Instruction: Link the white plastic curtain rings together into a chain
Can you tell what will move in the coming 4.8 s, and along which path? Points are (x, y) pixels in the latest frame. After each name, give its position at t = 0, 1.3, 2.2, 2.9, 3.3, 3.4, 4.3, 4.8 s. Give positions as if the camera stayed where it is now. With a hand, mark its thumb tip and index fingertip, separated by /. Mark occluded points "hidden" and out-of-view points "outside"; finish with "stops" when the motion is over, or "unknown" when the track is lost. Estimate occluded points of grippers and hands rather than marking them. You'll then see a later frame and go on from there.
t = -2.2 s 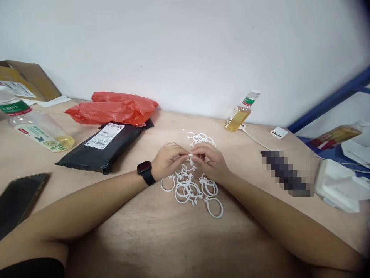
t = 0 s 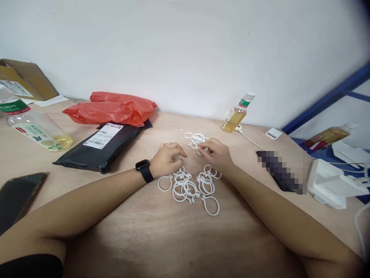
white plastic curtain ring: hidden (189, 158) (200, 145) hidden hidden hidden hidden hidden
white plastic curtain ring: hidden hidden hidden (185, 166) (192, 164) (191, 164) (191, 157) (188, 153)
left hand: (181, 158)/(186, 156) (188, 159)/(189, 158) (187, 157)/(188, 154) (190, 162)/(188, 159) (190, 162)/(189, 161) (190, 161)/(189, 161) (187, 157)/(187, 157) (192, 187)/(193, 179)
right hand: (199, 149)/(195, 148) (189, 160)/(190, 161) (200, 147)/(196, 143) (192, 163)/(190, 164) (190, 159)/(189, 156) (190, 158)/(189, 156) (190, 158)/(186, 153) (193, 154)/(190, 154)

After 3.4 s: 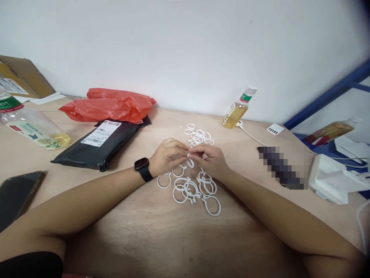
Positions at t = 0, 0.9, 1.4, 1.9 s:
white plastic curtain ring: (190, 161) (190, 154) (187, 150) (187, 151)
left hand: (190, 158)/(188, 158) (187, 154)/(187, 154) (192, 184)/(192, 176) (190, 167)/(185, 167)
right hand: (189, 155)/(189, 153) (189, 155)/(185, 150) (192, 151)/(189, 151) (188, 162)/(185, 162)

